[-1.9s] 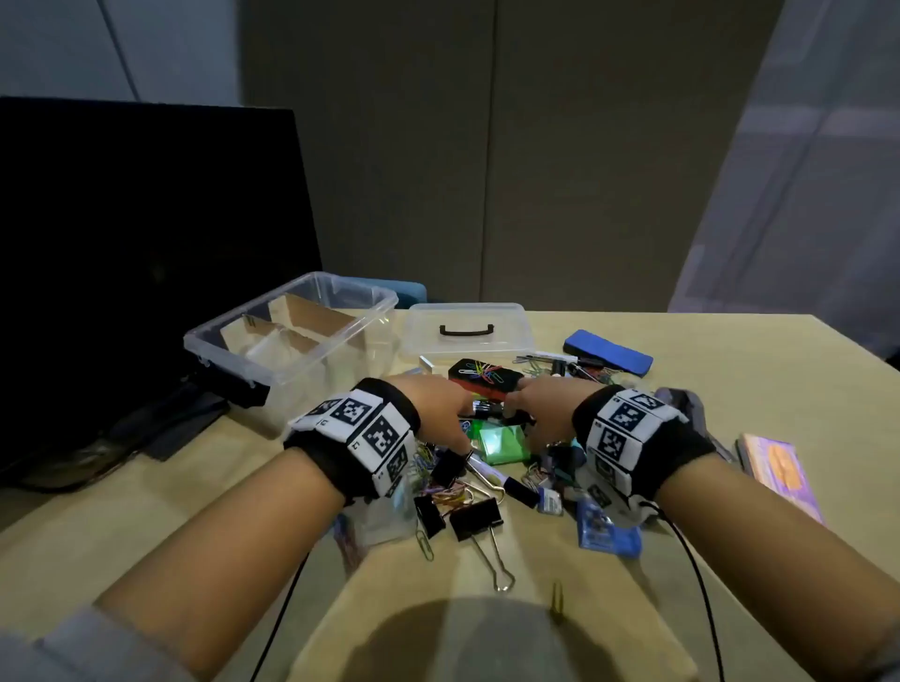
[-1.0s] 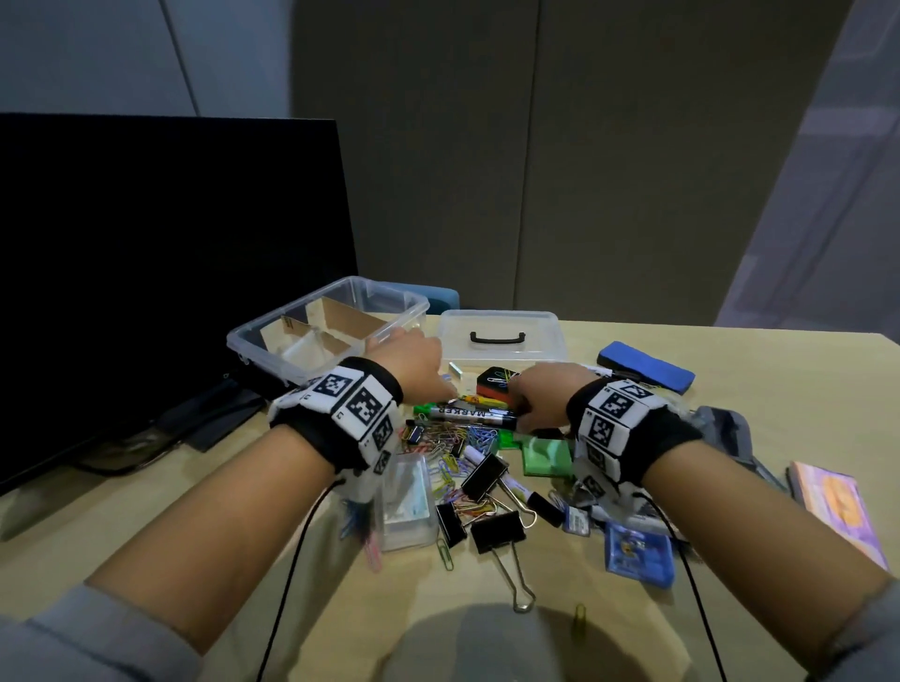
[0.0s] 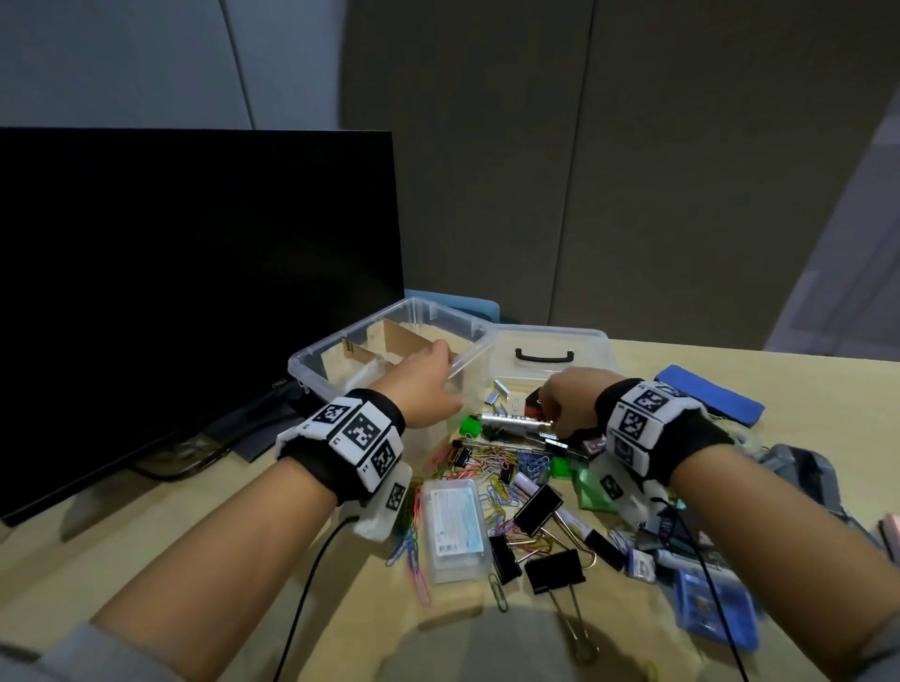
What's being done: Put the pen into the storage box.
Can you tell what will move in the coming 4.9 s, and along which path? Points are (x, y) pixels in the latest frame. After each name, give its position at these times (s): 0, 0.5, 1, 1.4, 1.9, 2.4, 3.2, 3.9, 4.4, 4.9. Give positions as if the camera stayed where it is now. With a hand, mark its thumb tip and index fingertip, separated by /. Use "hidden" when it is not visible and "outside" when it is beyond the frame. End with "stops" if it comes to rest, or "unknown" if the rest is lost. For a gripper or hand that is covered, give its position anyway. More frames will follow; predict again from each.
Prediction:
clear storage box with cardboard dividers: (394, 368) (392, 400) (371, 412) (359, 419) (364, 419) (373, 409) (402, 400) stops
white marker with bold black lettering: (515, 423) (499, 304) (372, 363) hidden hidden hidden hidden hidden hidden hidden
slim black pen: hidden hidden hidden hidden hidden hidden hidden hidden (459, 397) (412, 332)
left hand: (462, 397)/(454, 361) (438, 409)/(437, 390) (405, 421)/(414, 400) (398, 406)/(397, 390) (375, 391)/(355, 367) (392, 373)/(358, 356) (408, 383)/(369, 343) (407, 379)/(373, 340) (385, 364)/(369, 339) (381, 370)/(372, 340)
right hand: (558, 427)/(555, 418) (526, 334)/(523, 322) (396, 357)/(402, 356) (384, 367)/(392, 360) (384, 360)/(394, 367) (451, 359)/(453, 353) (526, 462)/(526, 451) (499, 467)/(511, 453) (491, 408)/(490, 412) (411, 321)/(415, 331)

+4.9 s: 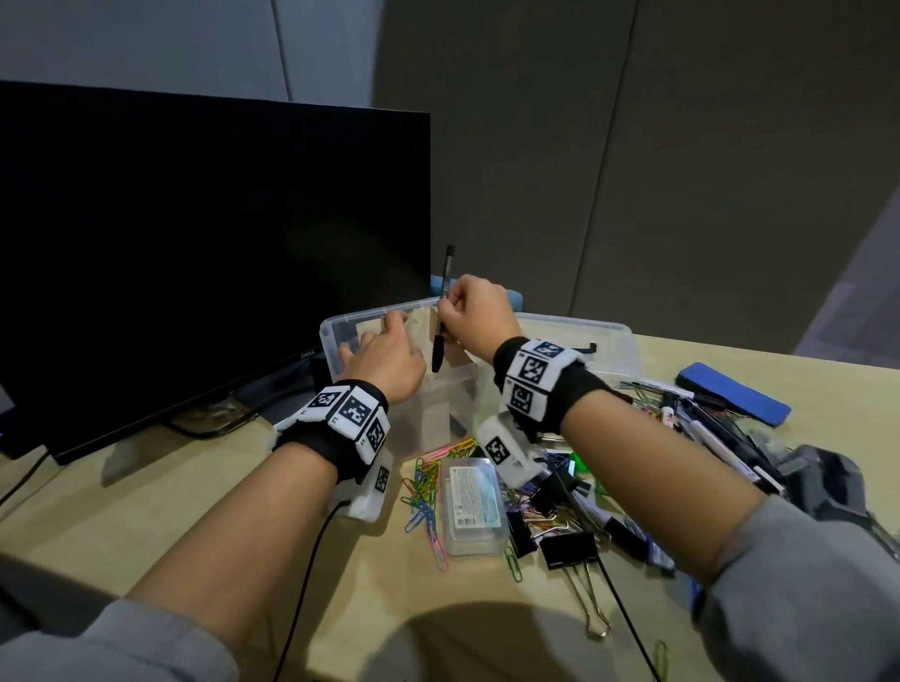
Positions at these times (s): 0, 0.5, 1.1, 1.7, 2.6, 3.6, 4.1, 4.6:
slim black pen: (443, 309) (430, 356) hidden hidden hidden hidden hidden hidden
yellow-green pen: hidden hidden (546, 425) (534, 432) (529, 431) (464, 292) (491, 290) (485, 275)
left hand: (410, 345)/(402, 316) (411, 343)/(400, 313) (416, 350)/(407, 322) (425, 355)/(413, 327) (426, 356)/(414, 330) (430, 364)/(407, 323) stops
right hand: (442, 299)/(446, 308) (434, 336)/(438, 315) (580, 408)/(577, 406) (555, 436)/(550, 421) (548, 429)/(547, 421) (444, 309)/(451, 297) (469, 270)/(460, 279) (496, 272)/(492, 265)

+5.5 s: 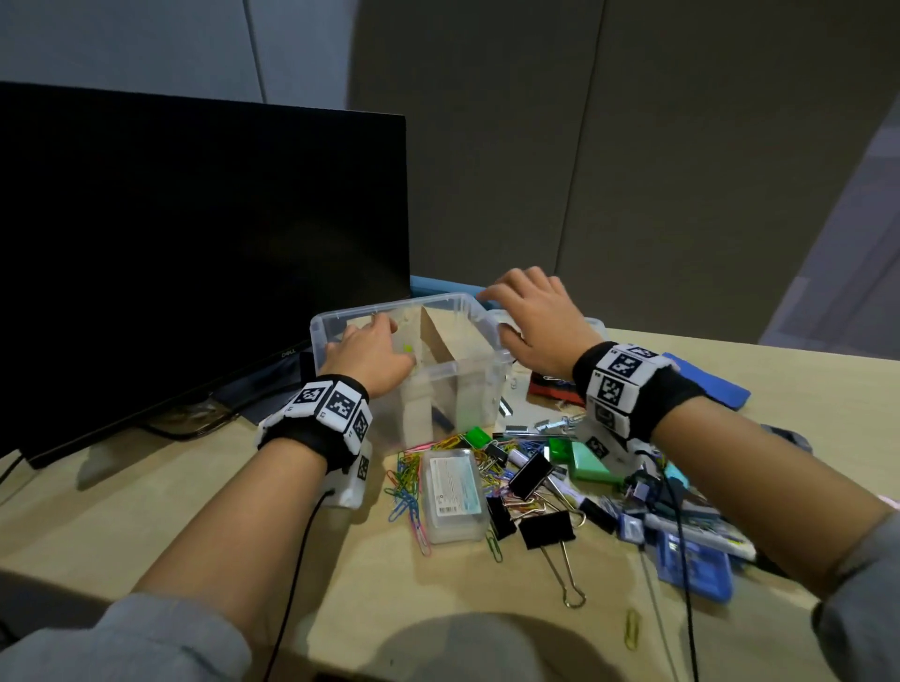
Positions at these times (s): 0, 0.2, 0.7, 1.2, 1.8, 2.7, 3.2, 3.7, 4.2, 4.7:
clear storage box with cardboard dividers: (412, 370) (419, 372) (433, 373) stops
pale lilac marker with black cap: (565, 491) (565, 491) (565, 491) (565, 482) (580, 375) (478, 327) (468, 327) (468, 327) (440, 283) (419, 341)
white marker with black cap: hidden hidden hidden hidden hidden hidden hidden hidden (622, 353) (585, 299)
large black binder clip: (529, 475) (529, 475) (548, 470) (532, 474) (513, 479) stops
left hand: (407, 352)/(391, 322) (409, 331)/(398, 305) (544, 484)/(546, 449) (520, 460)/(515, 451) (580, 389)/(572, 389) (490, 316)/(489, 321) (476, 322)/(482, 320) (475, 322)/(482, 317) (445, 276)/(447, 274) (428, 319)/(401, 284)
right hand: (500, 326)/(485, 301) (549, 349)/(539, 326) (562, 495)/(577, 472) (555, 491)/(580, 475) (591, 400)/(601, 405) (632, 419)/(635, 396) (631, 423)/(646, 400) (616, 418)/(640, 412) (609, 344)/(618, 348) (570, 308)/(563, 298)

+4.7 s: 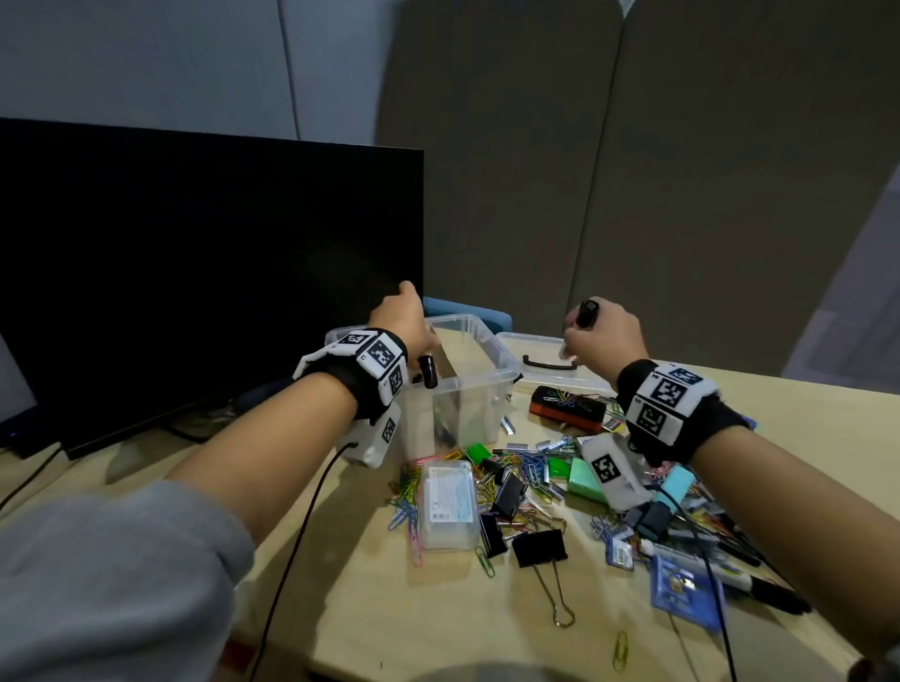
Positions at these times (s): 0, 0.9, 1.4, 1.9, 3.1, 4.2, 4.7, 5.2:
clear storage box with cardboard dividers: (433, 388) (433, 388) (412, 391) (402, 393) (408, 379) stops
white marker with black cap: (584, 323) (521, 327) (449, 324) (430, 324) hidden hidden hidden hidden
black marker with silver-trimmed end: hidden hidden hidden hidden hidden (648, 398) (642, 396) (601, 327)
left hand: (434, 338)/(410, 305) (434, 342)/(406, 305) (382, 358)/(357, 329) (364, 375)/(355, 341) (536, 385)/(514, 345) (529, 405)/(516, 351) (534, 411)/(518, 351) (575, 382)/(561, 337)
right hand: (569, 332)/(563, 322) (534, 330)/(538, 331) (463, 329)/(465, 330) (433, 329)/(435, 332) (704, 428)/(711, 433) (651, 439)/(667, 421) (639, 436)/(660, 425) (570, 349)/(577, 345)

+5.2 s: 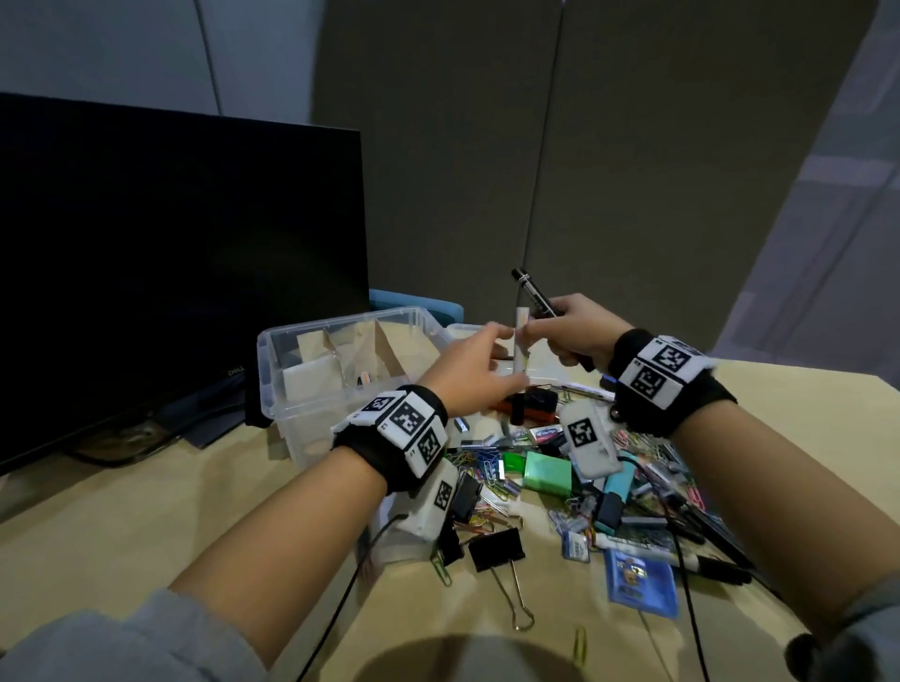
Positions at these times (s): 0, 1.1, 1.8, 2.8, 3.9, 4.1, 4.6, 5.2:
white marker with black cap: (520, 361) (365, 364) hidden hidden hidden hidden hidden hidden
black marker with silver-trimmed end: (551, 318) (373, 305) (379, 323) hidden hidden hidden hidden hidden
white marker with black cap: hidden (576, 390) (576, 390) hidden hidden hidden hidden (495, 303)
left hand: (526, 375)/(512, 329) (347, 361)/(322, 334) (336, 365)/(321, 336) (341, 364)/(321, 335) (429, 351)/(409, 329) (428, 352)/(408, 330) (428, 353)/(407, 331) (370, 315)/(371, 300)
right hand: (521, 341)/(527, 336) (359, 317)/(375, 301) (375, 325)/(369, 307) (462, 324)/(456, 325) (592, 404)/(589, 385) (590, 401)/(596, 391) (576, 422)/(598, 417) (491, 300)/(505, 264)

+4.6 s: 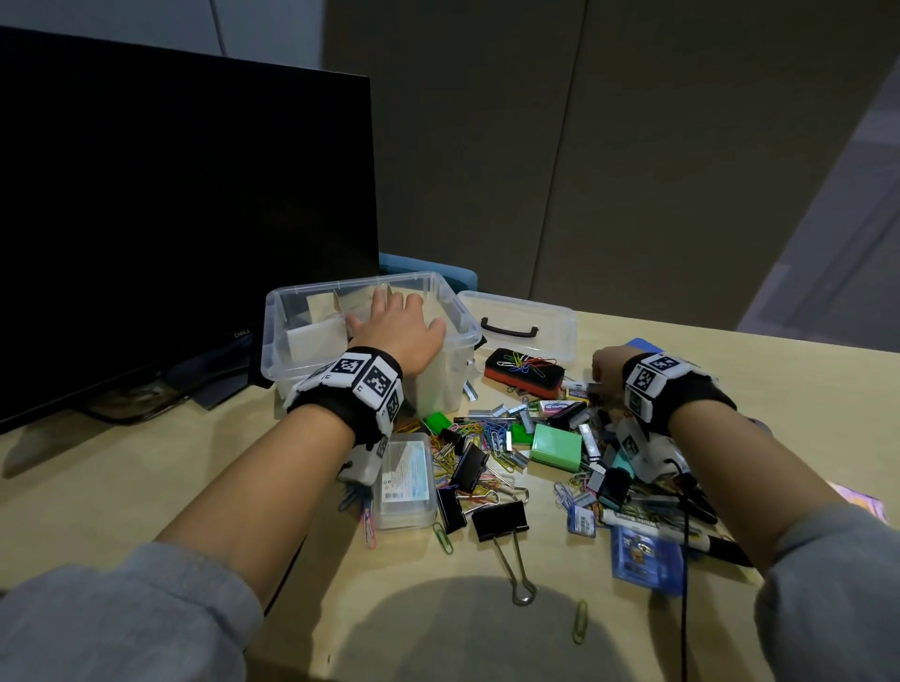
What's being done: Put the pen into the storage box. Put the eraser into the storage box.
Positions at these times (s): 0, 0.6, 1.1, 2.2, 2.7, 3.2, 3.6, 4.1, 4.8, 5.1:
white marker with black cap: hidden (508, 266) (370, 293) hidden hidden hidden hidden hidden hidden hidden
turquoise highlighter with black cap: hidden (627, 464) (627, 464) (627, 464) (627, 464) (627, 464) (648, 450) (641, 461) (364, 276) (337, 290)
long black marker: hidden hidden hidden hidden hidden hidden (679, 431) (656, 397) (505, 261) (399, 294)
left hand: (437, 319)/(415, 296) (375, 278)/(377, 262) (336, 318)/(315, 299) (384, 317)/(366, 276) (571, 466)/(590, 424) (589, 467)/(567, 454) (651, 479)/(619, 460) (618, 470)/(608, 456) (363, 291)/(356, 280) (334, 299)/(316, 283)
right hand: (590, 395)/(613, 391) (504, 264)/(521, 225) (377, 299)/(392, 253) (546, 317)/(543, 296) (698, 447)/(696, 429) (671, 471)/(685, 456) (667, 387)/(665, 392) (666, 339)/(660, 328) (544, 211)/(549, 194) (419, 233)/(419, 226)

